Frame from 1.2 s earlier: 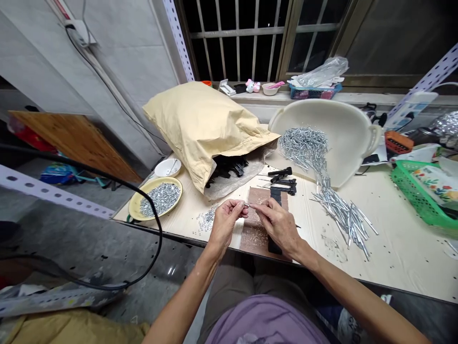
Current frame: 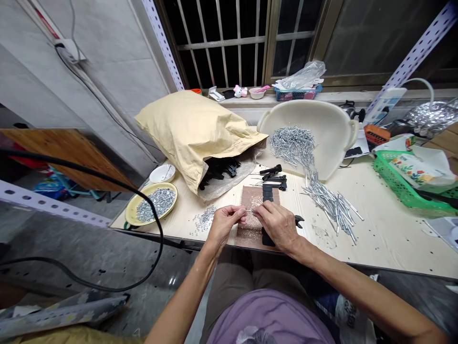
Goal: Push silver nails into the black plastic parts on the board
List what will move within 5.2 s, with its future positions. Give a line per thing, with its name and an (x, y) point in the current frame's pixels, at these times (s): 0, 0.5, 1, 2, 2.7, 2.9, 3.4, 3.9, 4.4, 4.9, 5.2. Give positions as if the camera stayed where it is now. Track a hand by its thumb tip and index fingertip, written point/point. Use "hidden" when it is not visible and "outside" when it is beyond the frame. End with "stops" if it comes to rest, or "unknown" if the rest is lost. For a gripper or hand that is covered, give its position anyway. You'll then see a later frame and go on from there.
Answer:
black plastic part with metal rod: (297, 222) (293, 223) (295, 217) (308, 194) (305, 192) (306, 202) (324, 217) (322, 226) stops
black plastic part with metal rod: hidden hidden hidden hidden hidden hidden (274, 166) (275, 168) (269, 166) (280, 205) (286, 209)
left hand: (246, 210)/(246, 210) (245, 211)/(245, 212) (247, 213)/(246, 214) (251, 210)/(251, 201) (250, 209)/(250, 202) (250, 209)/(251, 203) (250, 210)/(251, 203) (221, 211)/(223, 206) (220, 212)/(223, 215) (236, 197)/(237, 200) (240, 199)/(239, 201)
right hand: (256, 212)/(258, 214) (254, 215)/(255, 213) (258, 215)/(254, 215) (279, 200)/(276, 203) (278, 196)/(276, 201) (276, 203)/(276, 209) (300, 210)/(298, 212) (260, 184)/(257, 184) (275, 158)/(270, 155) (250, 204)/(241, 199) (254, 205)/(245, 201)

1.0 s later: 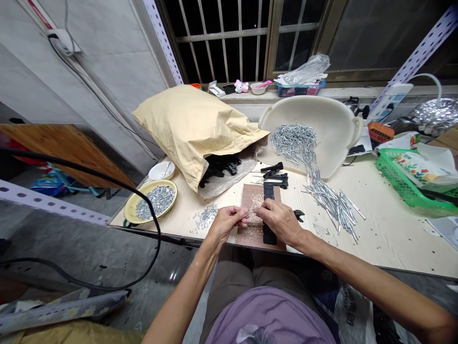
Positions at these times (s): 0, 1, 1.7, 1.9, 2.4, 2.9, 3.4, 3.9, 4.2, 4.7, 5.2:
black plastic part with metal rod: (297, 216) (310, 192) (307, 190) (308, 201) (326, 216) (324, 225) stops
black plastic part with metal rod: hidden hidden hidden hidden (276, 164) (276, 166) (271, 164) (282, 205) (289, 208) (294, 214) (294, 214)
left hand: (248, 211)/(247, 213) (252, 208)/(252, 200) (251, 208)/(251, 201) (251, 208)/(252, 201) (251, 208)/(252, 201) (222, 209)/(224, 204) (221, 210)/(223, 213) (237, 196)/(238, 198) (241, 197)/(240, 200) (247, 202)/(247, 200) (250, 202)/(250, 203)
right hand: (259, 214)/(255, 214) (280, 198)/(278, 202) (279, 194)/(278, 199) (278, 202)/(277, 207) (302, 209)/(299, 210) (261, 181)/(258, 182) (277, 155)/(272, 152) (251, 202)/(243, 197) (255, 203)/(247, 199) (258, 207)/(254, 204) (259, 206)/(257, 207)

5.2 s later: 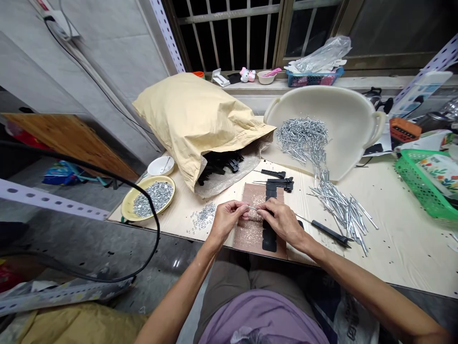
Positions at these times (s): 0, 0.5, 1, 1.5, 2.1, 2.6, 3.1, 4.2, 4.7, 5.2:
black plastic part with metal rod: (298, 225) (303, 216) (303, 225) (310, 214) (318, 203) (316, 202) (315, 193) (309, 208) stops
black plastic part with metal rod: (273, 173) (273, 173) (273, 173) (273, 173) (273, 173) (273, 173) (273, 173) (274, 172) (281, 174) (277, 212)
left hand: (249, 206)/(250, 206) (250, 206)/(249, 209) (251, 208)/(251, 213) (254, 210)/(253, 213) (255, 209)/(253, 199) (252, 207)/(251, 199) (251, 207)/(251, 198) (222, 212)/(224, 205) (217, 208)/(217, 210) (244, 196)/(242, 200)
right hand: (260, 211)/(257, 211) (262, 211)/(259, 209) (261, 213)/(259, 213) (262, 213)/(264, 220) (281, 207)/(280, 211) (281, 209)/(279, 215) (278, 191)/(280, 195) (261, 172)/(260, 171) (274, 172)/(270, 170) (256, 206)/(249, 201)

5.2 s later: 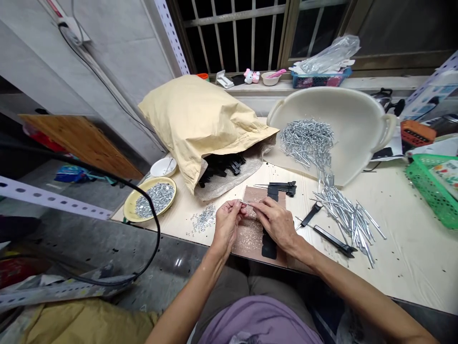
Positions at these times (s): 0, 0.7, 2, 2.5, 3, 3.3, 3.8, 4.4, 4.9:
black plastic part with metal rod: (278, 218) (298, 224) (304, 222) (304, 225) (305, 222) (306, 220) (306, 223) hidden hidden
left hand: (243, 201)/(242, 204) (248, 205)/(246, 203) (253, 207)/(251, 214) (253, 208)/(250, 215) (254, 209)/(253, 216) (256, 209)/(251, 215) (257, 210)/(253, 217) (258, 211)/(253, 217) (262, 211)/(257, 216)
right hand: (256, 211)/(249, 206) (262, 213)/(257, 210) (265, 214)/(264, 216) (263, 214)/(265, 216) (263, 213)/(267, 222) (264, 212)/(266, 215) (264, 215)/(267, 216) (263, 217)/(264, 218) (270, 216)/(269, 217)

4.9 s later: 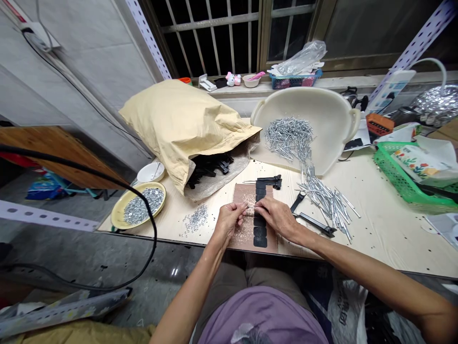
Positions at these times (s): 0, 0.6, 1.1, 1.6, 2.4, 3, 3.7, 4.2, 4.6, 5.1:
left hand: (249, 204)/(246, 210) (253, 203)/(250, 210) (252, 203)/(250, 210) (251, 204)/(251, 208) (244, 195)/(244, 200) (246, 198)/(247, 202) (248, 204)/(247, 205) (251, 204)/(249, 207) (252, 206)/(250, 209) (252, 207)/(250, 211)

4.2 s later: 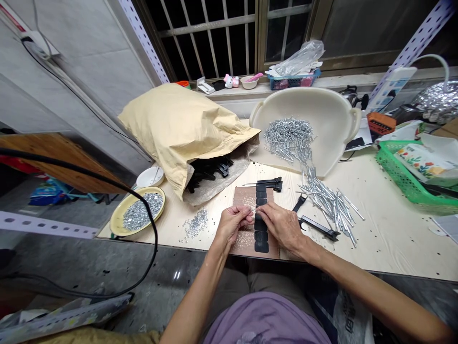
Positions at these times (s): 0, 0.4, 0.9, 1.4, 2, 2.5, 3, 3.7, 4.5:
black plastic part with metal rod: hidden hidden hidden (300, 227) (293, 243) (301, 225) (297, 224) (283, 217) (291, 200)
left hand: (251, 208)/(250, 211) (252, 210)/(251, 213) (252, 212)/(251, 215) (252, 212)/(250, 215) (253, 213)/(251, 216) (250, 209)/(250, 215) (250, 208)/(249, 213) (251, 208)/(250, 212) (248, 203)/(250, 197)
right hand: (261, 212)/(259, 212) (261, 213)/(260, 215) (260, 216)/(258, 218) (259, 215)/(258, 219) (256, 216)/(258, 223) (258, 214)/(260, 216) (256, 217)/(256, 212) (267, 213)/(264, 212) (279, 198)/(279, 201)

